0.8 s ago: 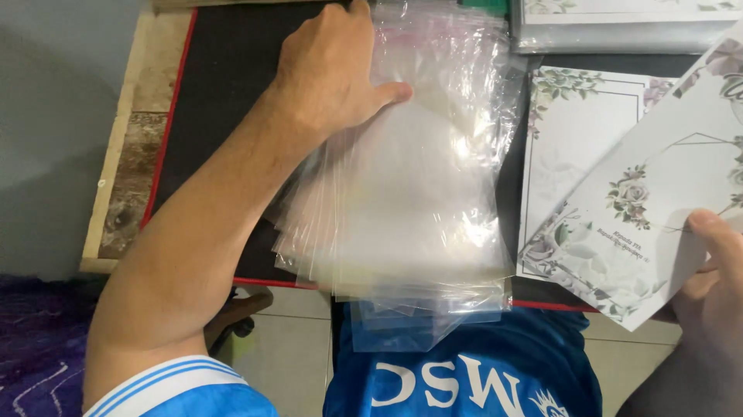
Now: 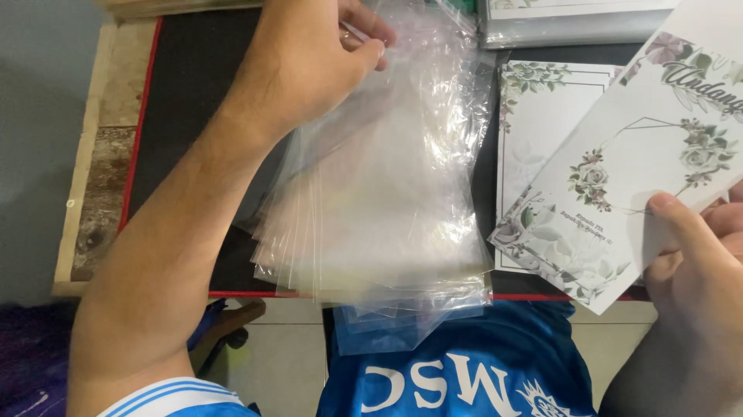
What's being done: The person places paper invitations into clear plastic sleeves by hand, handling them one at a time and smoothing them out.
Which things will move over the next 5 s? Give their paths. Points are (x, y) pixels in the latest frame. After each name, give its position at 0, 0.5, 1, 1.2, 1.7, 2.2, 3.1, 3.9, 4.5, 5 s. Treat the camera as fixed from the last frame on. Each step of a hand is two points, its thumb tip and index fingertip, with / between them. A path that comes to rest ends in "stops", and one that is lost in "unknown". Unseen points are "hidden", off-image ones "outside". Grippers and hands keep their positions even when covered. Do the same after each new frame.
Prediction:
floral paper invitation: (644, 156) (663, 158) (737, 154) outside outside outside outside outside (711, 186) (670, 186)
clear plastic sleeve: (392, 171) (408, 183) (447, 192) (464, 205) (507, 216) (528, 228) (551, 248) (518, 255) (499, 261) (484, 270)
left hand: (373, 44)/(385, 47) (438, 81)/(434, 26) (488, 107)/(561, 72) (548, 158)/(624, 141) (611, 204)/(670, 204) (625, 238)/(682, 240) (679, 299)/(734, 292) (604, 189)/(602, 146) (591, 194)/(586, 146) (568, 208)/(570, 161)
right hand: (660, 209)/(667, 208) (690, 193)/(727, 121) outside outside outside outside outside (742, 222)/outside outside outside

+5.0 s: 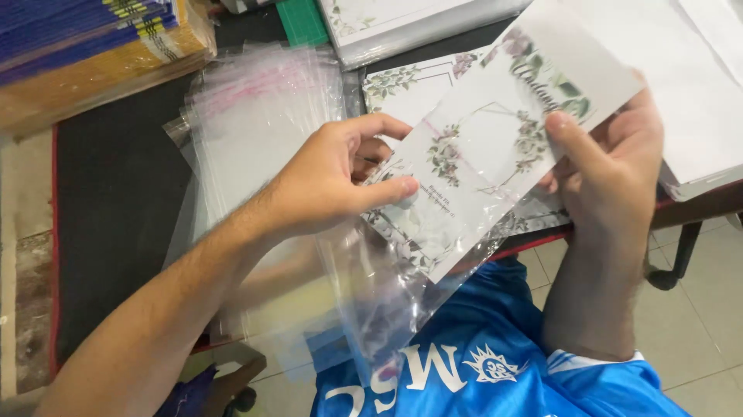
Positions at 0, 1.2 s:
floral paper invitation: (493, 146) (464, 168)
right hand: (557, 119)/(591, 67) (522, 158)/(560, 99)

